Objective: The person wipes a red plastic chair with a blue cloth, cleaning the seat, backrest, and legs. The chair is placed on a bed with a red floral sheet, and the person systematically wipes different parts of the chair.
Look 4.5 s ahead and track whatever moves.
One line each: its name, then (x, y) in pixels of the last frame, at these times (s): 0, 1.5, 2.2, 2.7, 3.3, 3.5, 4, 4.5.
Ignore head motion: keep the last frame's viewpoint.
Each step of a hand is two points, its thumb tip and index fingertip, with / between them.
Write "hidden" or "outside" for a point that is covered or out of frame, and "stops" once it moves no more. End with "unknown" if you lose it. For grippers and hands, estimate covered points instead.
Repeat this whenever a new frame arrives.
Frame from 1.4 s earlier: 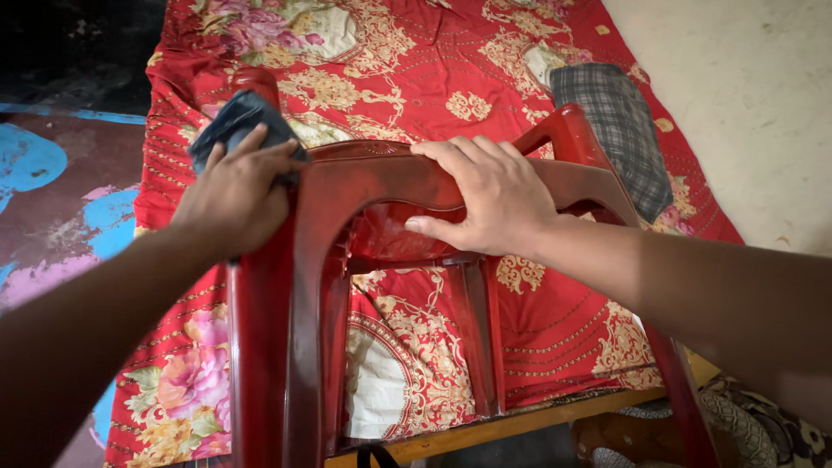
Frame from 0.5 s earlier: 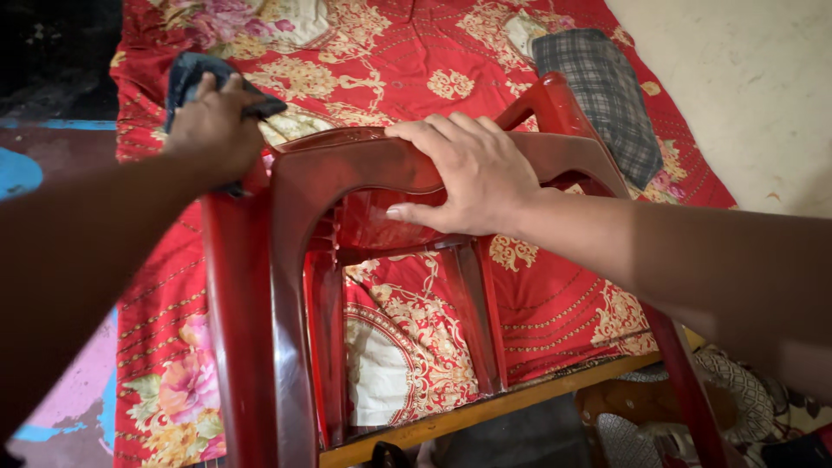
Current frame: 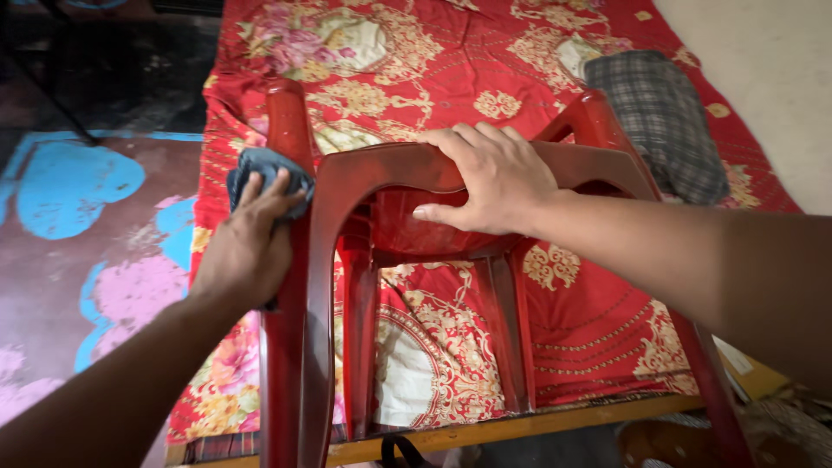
blue cloth: (268, 182) (634, 211) (623, 214) (569, 156) (564, 137) (567, 146) (616, 201) (639, 258)
red plastic chair: (435, 247) (503, 236) (523, 236) (508, 250) (507, 244) (505, 246) (500, 245) (477, 240)
left hand: (278, 226)/(301, 195) (499, 190)/(491, 146) (529, 233)/(525, 139) (527, 249)/(530, 146) (523, 250)/(529, 150) (521, 251)/(525, 148) (519, 247)/(522, 144) (522, 242)/(517, 135)
right hand: (422, 215)/(429, 136) (639, 197)/(673, 167) (599, 237)/(595, 169) (574, 116)/(540, 143) (560, 140)/(570, 97) (564, 161)/(572, 121) (613, 218)/(618, 176) (643, 289)/(650, 249)

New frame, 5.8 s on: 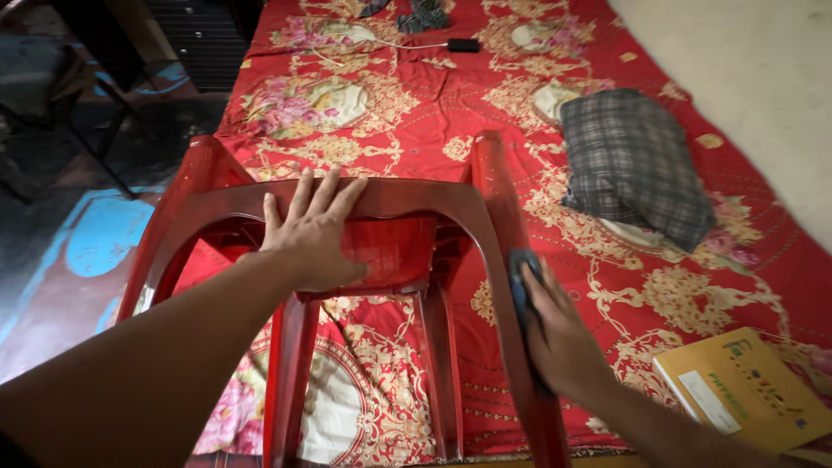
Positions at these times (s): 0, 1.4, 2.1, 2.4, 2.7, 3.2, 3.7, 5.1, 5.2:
blue cloth: (526, 296) (490, 205) (487, 210) (478, 184) (477, 189) (511, 264) (506, 223) (504, 249) (512, 260)
red plastic chair: (358, 266) (375, 281) (376, 278) (373, 278) (375, 282) (375, 279) (377, 282) (372, 279) (368, 278)
left hand: (363, 277)/(360, 176) (390, 229)/(348, 177) (391, 233)/(349, 178) (391, 233)/(346, 181) (390, 234)/(349, 181) (391, 231)/(347, 179) (394, 231)/(351, 179) (399, 242)/(351, 177) (402, 247)/(349, 176)
right hand: (532, 316)/(530, 267) (476, 204)/(466, 174) (475, 210)/(468, 177) (461, 177)/(457, 152) (469, 185)/(464, 160) (508, 268)/(487, 233) (491, 216)/(472, 195) (506, 248)/(488, 213) (509, 263)/(494, 229)

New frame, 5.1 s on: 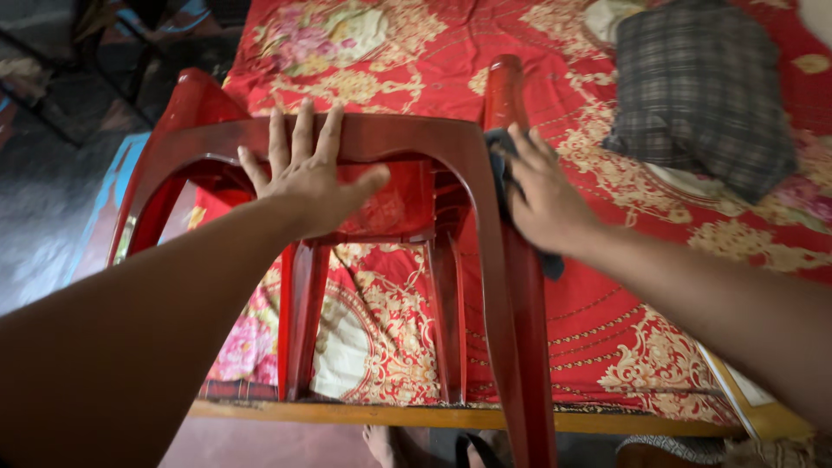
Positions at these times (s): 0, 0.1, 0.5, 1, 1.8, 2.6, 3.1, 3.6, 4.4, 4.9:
blue cloth: (512, 189) (519, 201) (529, 281) (510, 264) (385, 130) (353, 144) (440, 157) (327, 129) (191, 143) (122, 281)
red plastic chair: (358, 218) (354, 217) (349, 212) (321, 207) (279, 224) (273, 228) (278, 229) (261, 236) (219, 241) (233, 242)
left hand: (384, 178)/(334, 104) (388, 184)/(332, 103) (381, 202)/(338, 98) (282, 229)/(270, 128) (190, 296)/(122, 220) (178, 294)/(124, 223) (176, 294)/(122, 225) (181, 299)/(121, 227) (148, 356)/(45, 307) (152, 366)/(34, 321)
right hand: (514, 188)/(496, 147) (515, 204)/(501, 165) (537, 294)/(519, 247) (540, 242)/(531, 213) (355, 125)/(346, 91) (355, 168)/(326, 111) (445, 191)/(441, 115) (298, 172)/(276, 100) (176, 213)/(149, 176) (125, 353)/(95, 331)

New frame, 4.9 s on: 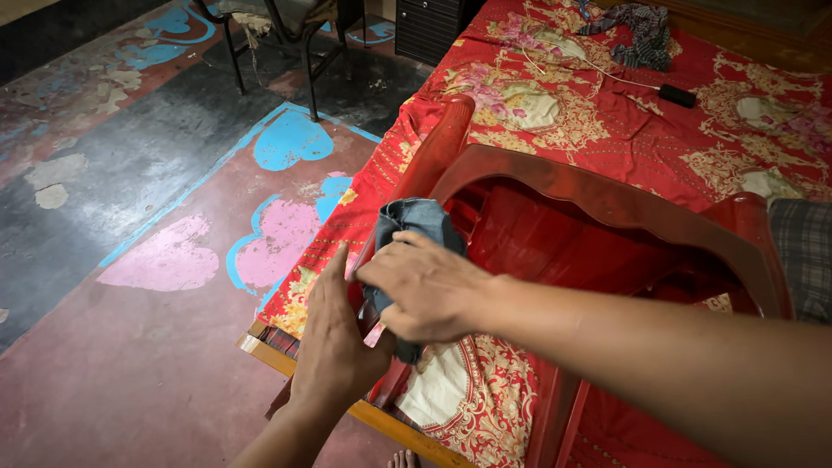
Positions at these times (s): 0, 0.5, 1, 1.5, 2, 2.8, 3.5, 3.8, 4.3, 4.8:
blue cloth: (416, 247) (465, 187) (399, 291) (403, 279) (459, 202) (424, 250) (387, 300) (389, 301) (463, 193) (527, 193)
left hand: (391, 331)/(339, 245) (387, 330)/(338, 260) (387, 332)/(330, 258) (388, 341)/(342, 265) (369, 300)/(340, 267) (363, 302)/(353, 282) (362, 300)/(349, 277) (364, 301)/(348, 278) stops
right hand: (391, 311)/(366, 276) (474, 199)/(445, 164) (411, 319)/(368, 282) (421, 303)/(376, 278) (465, 211)/(434, 192) (439, 257)/(400, 239) (377, 377)/(371, 346) (397, 336)/(359, 305) (483, 199)/(447, 161) (542, 210)/(530, 156)

